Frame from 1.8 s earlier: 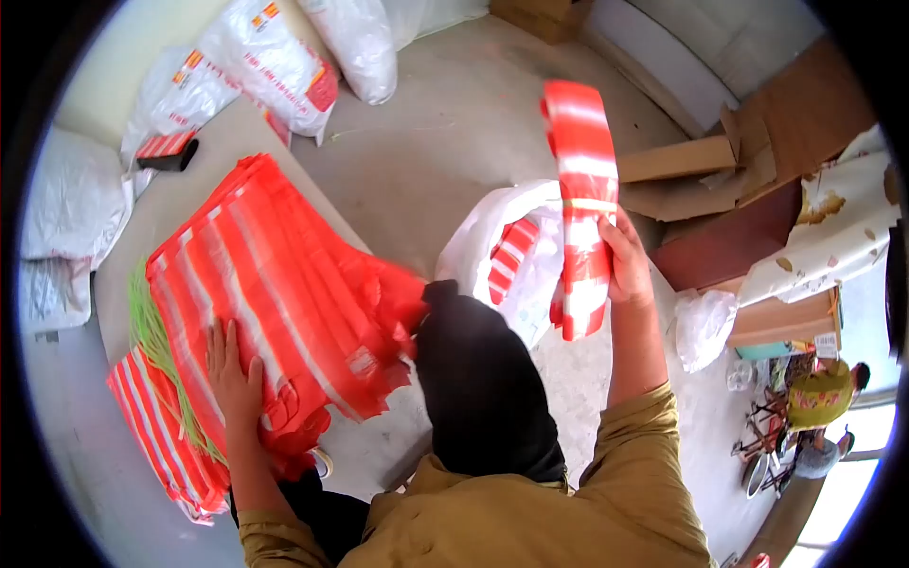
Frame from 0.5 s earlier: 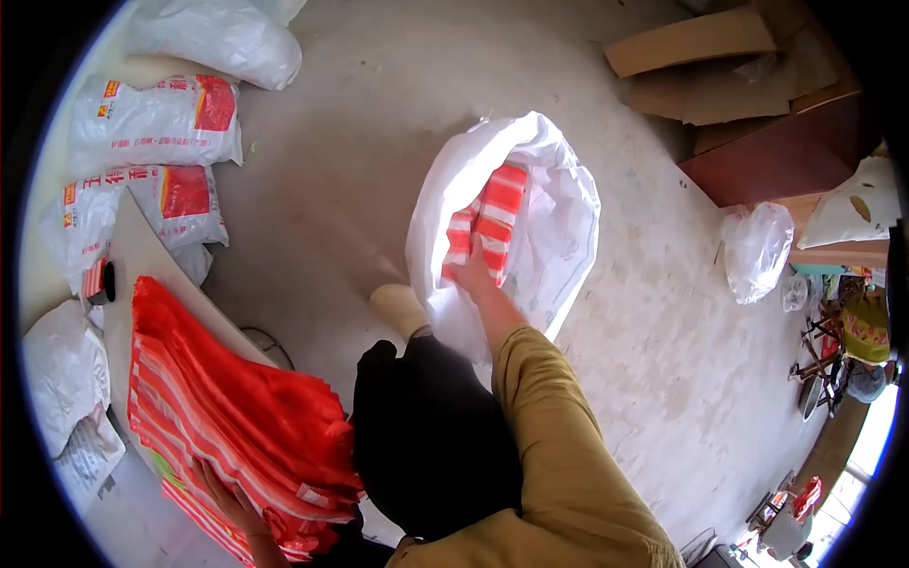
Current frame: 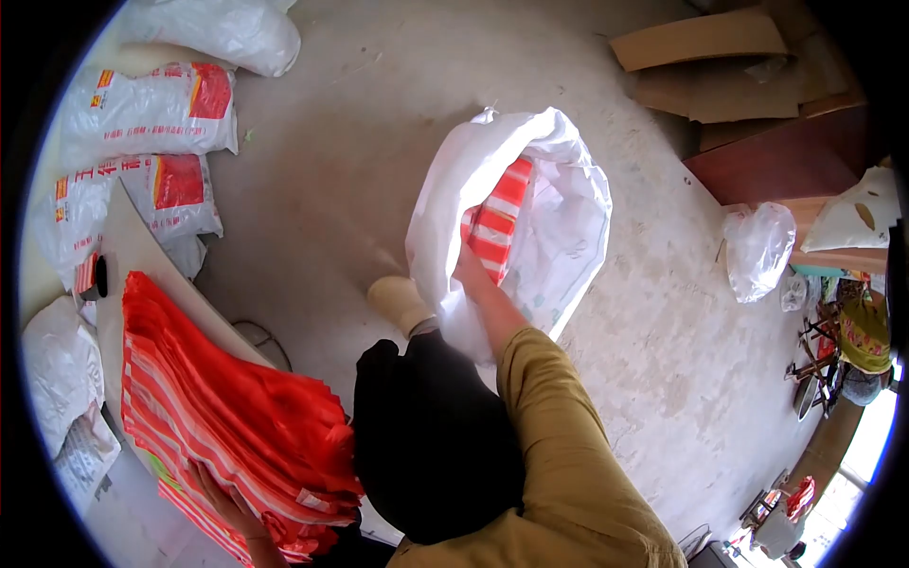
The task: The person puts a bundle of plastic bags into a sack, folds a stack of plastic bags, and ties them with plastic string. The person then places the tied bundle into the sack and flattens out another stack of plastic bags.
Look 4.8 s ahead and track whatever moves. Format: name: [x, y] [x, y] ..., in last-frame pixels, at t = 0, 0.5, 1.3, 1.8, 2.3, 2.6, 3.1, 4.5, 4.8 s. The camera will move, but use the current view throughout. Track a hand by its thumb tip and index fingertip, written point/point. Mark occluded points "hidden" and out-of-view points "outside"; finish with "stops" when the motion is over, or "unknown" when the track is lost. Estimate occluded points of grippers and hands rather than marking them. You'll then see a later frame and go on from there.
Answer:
stack of red-and-white striped plastic bags: [216, 419] [216, 419] [216, 419] [216, 419] [218, 447] [210, 447] stops
right hand: [445, 261]/[450, 235] [434, 246]/[439, 243] [265, 371]/[240, 351] [206, 461]/[182, 443] [262, 524]/[253, 531] [242, 502]/[235, 495] [239, 508]/[230, 497] [264, 529]/[252, 535] [268, 527]/[259, 532]

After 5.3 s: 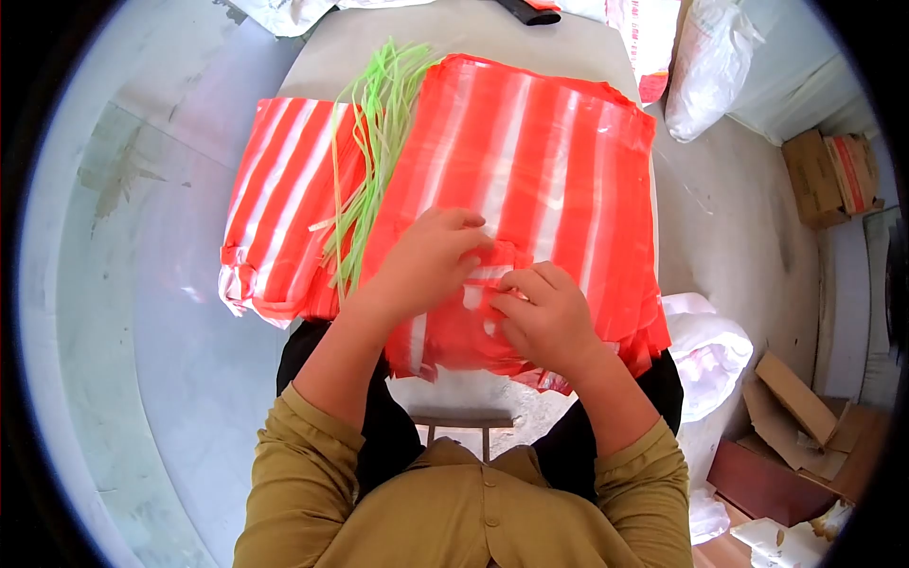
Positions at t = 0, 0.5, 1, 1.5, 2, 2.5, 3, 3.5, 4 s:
left hand: [468, 252]/[485, 240] [476, 275]/[487, 257] [483, 266]/[495, 246] [477, 255]/[480, 261] stops
right hand: [510, 313]/[503, 303] [513, 282]/[514, 268] [653, 252]/[644, 238] [637, 273]/[630, 239] [656, 276]/[627, 249] [674, 301]/[619, 257] [671, 313]/[609, 266] [626, 319]/[617, 279] [595, 314]/[587, 283]

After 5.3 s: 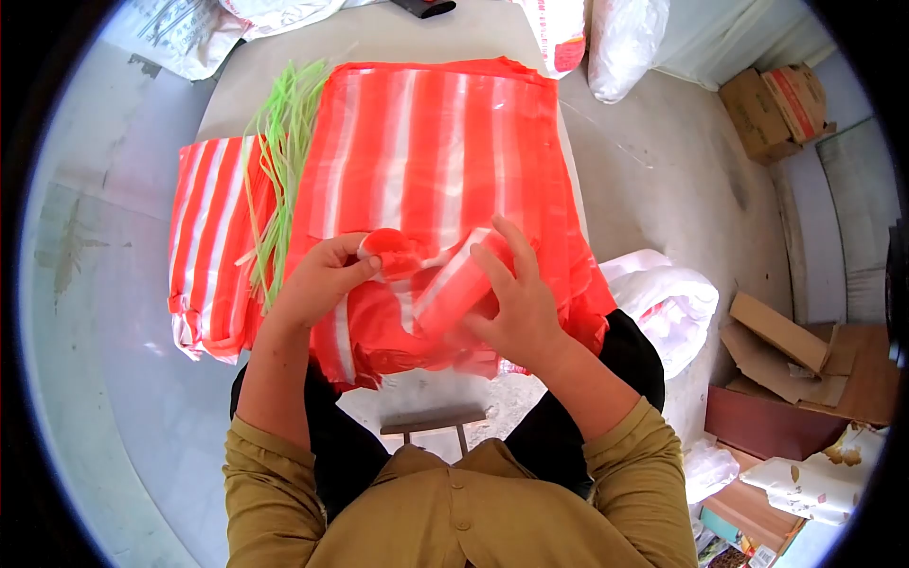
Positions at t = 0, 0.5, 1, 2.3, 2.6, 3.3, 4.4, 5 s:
stack of red-and-white striped plastic bags: [429, 199] [426, 201] [427, 202] [406, 197] [408, 199] [408, 191] [401, 185] [401, 184]
left hand: [380, 260]/[390, 253] [377, 262]/[389, 256] [385, 289]/[379, 284] [395, 299]/[399, 287] [393, 302]/[403, 285] [391, 314]/[397, 300] [393, 266]/[385, 257] [390, 285]/[395, 255]
right hand: [462, 318]/[470, 249] [479, 319]/[474, 263] [526, 395]/[488, 363] [437, 284]/[414, 245] [447, 295]/[419, 254] [420, 269]/[388, 221] [431, 300]/[413, 282] [439, 285]/[415, 264]

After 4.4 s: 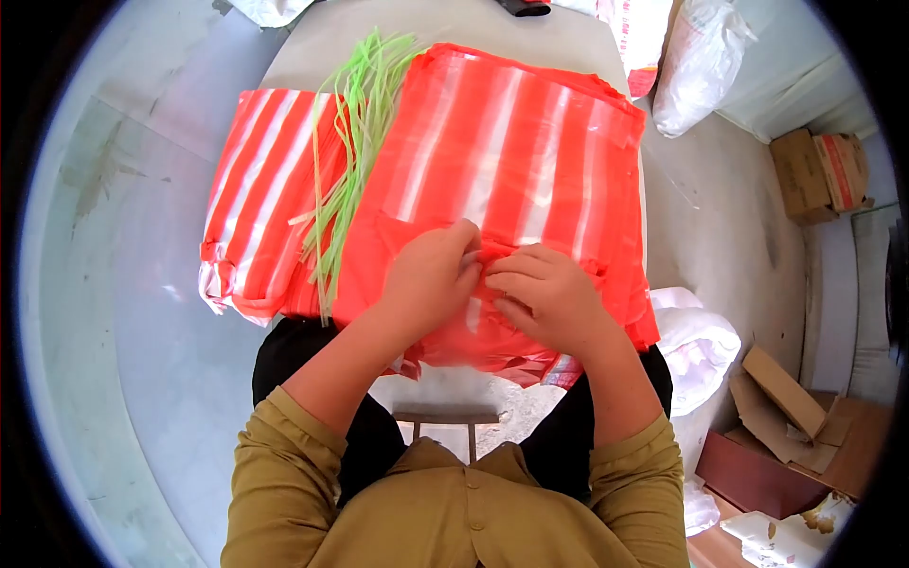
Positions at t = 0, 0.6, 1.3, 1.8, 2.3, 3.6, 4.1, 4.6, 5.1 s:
stack of red-and-white striped plastic bags: [500, 182] [500, 181] [504, 172] [502, 168] [500, 200] [516, 206] [516, 206] [512, 210] [505, 216]
left hand: [472, 261]/[467, 250] [466, 280]/[480, 251] [461, 265]/[481, 240] [439, 248]/[461, 232] [435, 297]/[446, 282] [420, 251]/[409, 237] [426, 236]/[415, 223] [410, 247]/[401, 240] [401, 254]/[388, 255]
right hand: [507, 303]/[496, 282] [518, 290]/[500, 265] [517, 277]/[503, 249] [530, 268]/[511, 241] [540, 306]/[519, 289] [598, 274]/[597, 261] [597, 269]/[598, 246] [600, 289]/[599, 284] [591, 274]/[593, 282]

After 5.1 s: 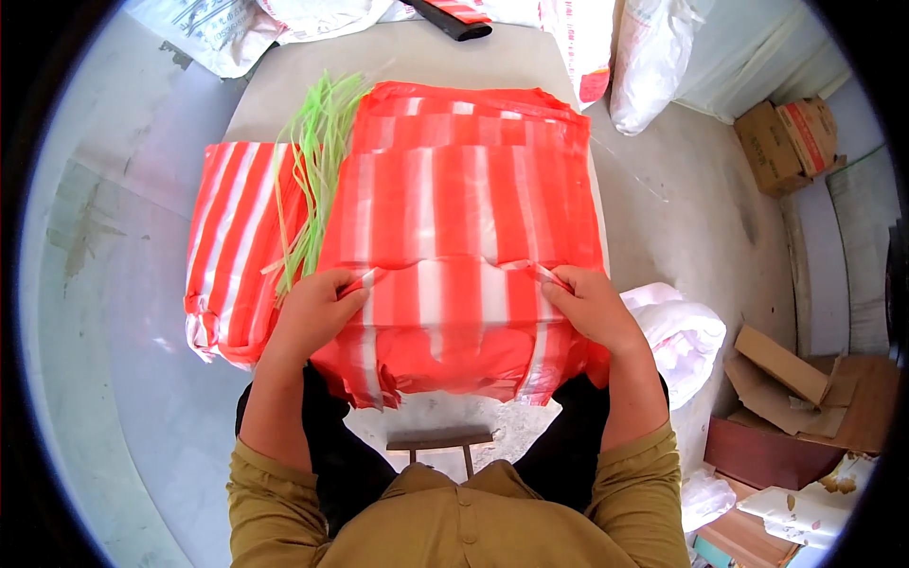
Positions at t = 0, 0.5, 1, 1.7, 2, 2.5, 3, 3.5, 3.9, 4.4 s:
stack of red-and-white striped plastic bags: [454, 244] [449, 242] [445, 242] [449, 236] [451, 247] [447, 265] stops
left hand: [361, 292]/[352, 294] [349, 291]/[341, 285] [349, 330]/[358, 287] [338, 310]/[360, 278] [340, 314]/[353, 298] [352, 283]/[344, 277] [372, 312]/[370, 277] [365, 329]/[387, 288] [352, 320]/[371, 284] [351, 262]/[335, 228]
right hand: [546, 287]/[551, 295] [556, 282]/[555, 282] [552, 320]/[540, 277] [568, 296]/[548, 275] [571, 304]/[561, 296] [540, 255]/[546, 237] [534, 296]/[524, 264] [557, 303]/[531, 268] [562, 294]/[536, 268] [549, 245]/[569, 202]

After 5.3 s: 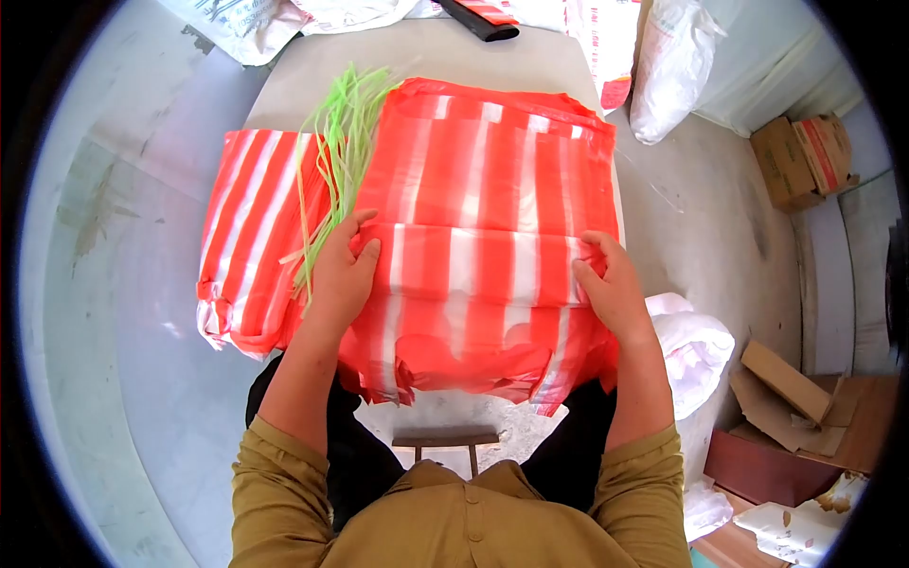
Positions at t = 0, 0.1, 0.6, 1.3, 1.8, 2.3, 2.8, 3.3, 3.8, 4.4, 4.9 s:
stack of red-and-white striped plastic bags: [477, 263] [478, 262] [472, 261] [481, 261] [467, 261] [443, 255] [460, 259] [494, 258] [494, 268] [516, 256] [481, 283]
yellow-green plastic string: hidden hidden hidden hidden hidden [317, 251] [471, 236] [532, 247] [526, 252] [549, 283] [541, 261]
left hand: [375, 242]/[369, 214] [375, 244]/[369, 217] [323, 224]/[354, 218] [335, 228]/[355, 208] [431, 293]/[439, 239] [315, 238]/[307, 230] [456, 305]/[470, 284] [479, 292]/[500, 253] [490, 286]/[505, 254] [484, 274]/[496, 256] [449, 261]/[439, 231]
right hand: [580, 261]/[586, 237] [582, 264]/[588, 239] [591, 246]/[596, 215] [656, 232]/[629, 206] [519, 298]/[519, 248] [544, 277]/[547, 231] [495, 298]/[469, 269] [532, 266]/[527, 237] [536, 264]/[529, 257] [556, 280]/[551, 273] [561, 273]/[561, 257]

